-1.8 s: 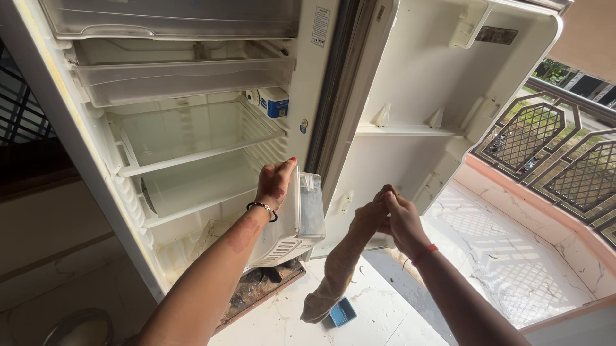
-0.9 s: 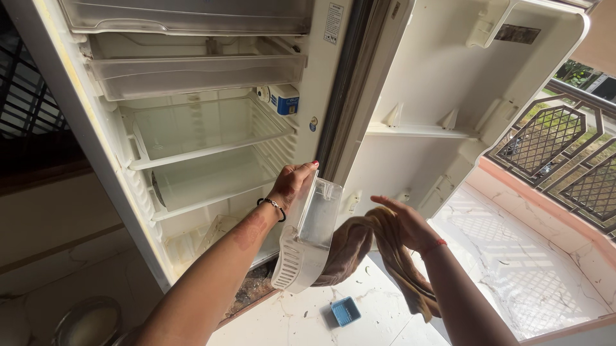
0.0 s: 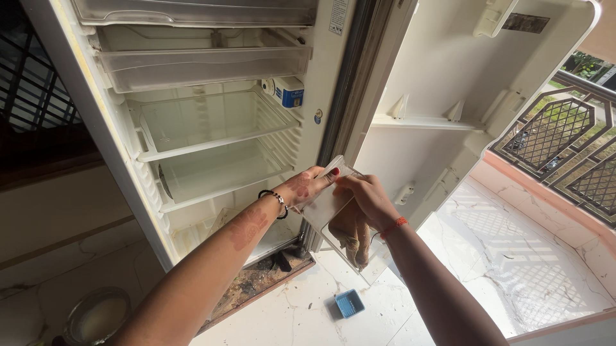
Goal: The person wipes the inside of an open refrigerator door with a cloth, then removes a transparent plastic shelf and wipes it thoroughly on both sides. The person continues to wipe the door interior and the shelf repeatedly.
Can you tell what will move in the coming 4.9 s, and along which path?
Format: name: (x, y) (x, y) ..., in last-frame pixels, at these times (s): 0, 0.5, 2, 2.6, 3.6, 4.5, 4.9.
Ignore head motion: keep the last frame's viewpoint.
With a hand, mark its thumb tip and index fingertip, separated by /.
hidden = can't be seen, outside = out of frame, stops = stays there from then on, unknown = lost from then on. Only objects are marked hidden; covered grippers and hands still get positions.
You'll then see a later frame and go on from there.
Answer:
transparent plastic fridge shelf: (345, 221) (335, 197) (330, 247) (344, 244) (336, 213) (354, 216) (345, 220)
brown cloth: (352, 229) (345, 211) (319, 291) (405, 203) (428, 227) (361, 201) (353, 230)
left hand: (336, 173)/(327, 176) (321, 229)/(310, 174) (322, 189)/(320, 183) (350, 175)/(351, 169) (321, 156)/(321, 154) (334, 159)/(349, 142) (327, 192)/(338, 160)
right hand: (343, 179)/(339, 192) (405, 149)/(380, 148) (315, 326)/(298, 303) (360, 198)/(371, 172) (415, 213)/(409, 205) (351, 140)/(358, 100) (345, 176)/(336, 143)

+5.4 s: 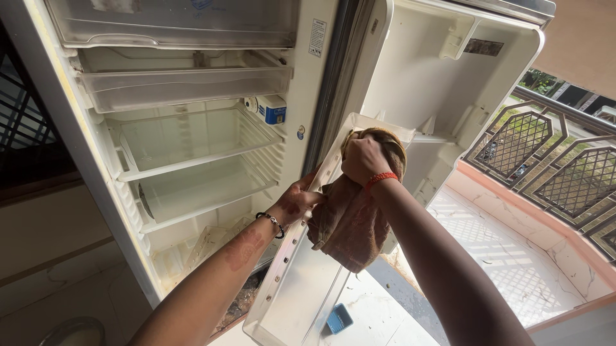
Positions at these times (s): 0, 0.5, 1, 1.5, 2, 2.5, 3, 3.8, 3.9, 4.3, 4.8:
transparent plastic fridge shelf: (325, 235) (305, 243) (314, 253) (313, 253) (321, 248) (338, 205) (316, 204) (315, 200) (308, 201) (345, 227) (323, 241)
brown cloth: (358, 204) (373, 247) (363, 205) (366, 201) (363, 205) (338, 283) (394, 264) (358, 285) (388, 302) (361, 157) (386, 223)
left hand: (322, 200)/(325, 168) (305, 181)/(302, 171) (321, 189)/(320, 178) (320, 191)/(318, 180) (326, 188)/(326, 177) (316, 163)/(313, 153) (299, 164)/(295, 147) (296, 156)/(287, 139) (294, 157)/(288, 137) (331, 177)/(328, 156) (334, 193)/(333, 172)
right hand: (351, 159)/(353, 153) (386, 193)/(371, 197) (327, 215)/(336, 173) (338, 198)/(336, 176) (365, 203)/(348, 181) (310, 298)/(299, 295) (390, 239)/(389, 249) (351, 259)/(347, 244) (366, 265)/(357, 250) (352, 150)/(358, 122) (369, 183)/(379, 166)

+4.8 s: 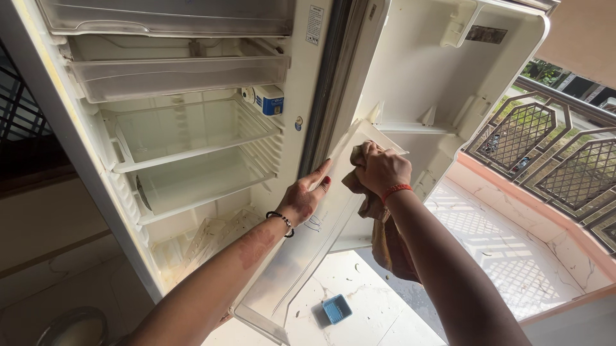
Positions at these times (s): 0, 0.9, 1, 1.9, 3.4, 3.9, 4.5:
transparent plastic fridge shelf: (318, 229) (318, 218) (318, 216) (340, 198) (323, 185) (334, 204) (290, 172)
brown cloth: (381, 211) (332, 172) (327, 203) (344, 134) (343, 292) (391, 164) (373, 304)
left hand: (329, 181)/(327, 159) (310, 164)/(307, 149) (309, 156)/(307, 139) (314, 148)/(319, 144) (302, 144)/(299, 131) (315, 162)/(313, 140) (264, 155)/(255, 123)
right hand: (364, 171)/(375, 155) (326, 190)/(317, 174) (318, 219)/(306, 210) (355, 141)/(358, 105) (360, 280)/(347, 284) (412, 135)/(391, 134) (348, 284)/(360, 279)

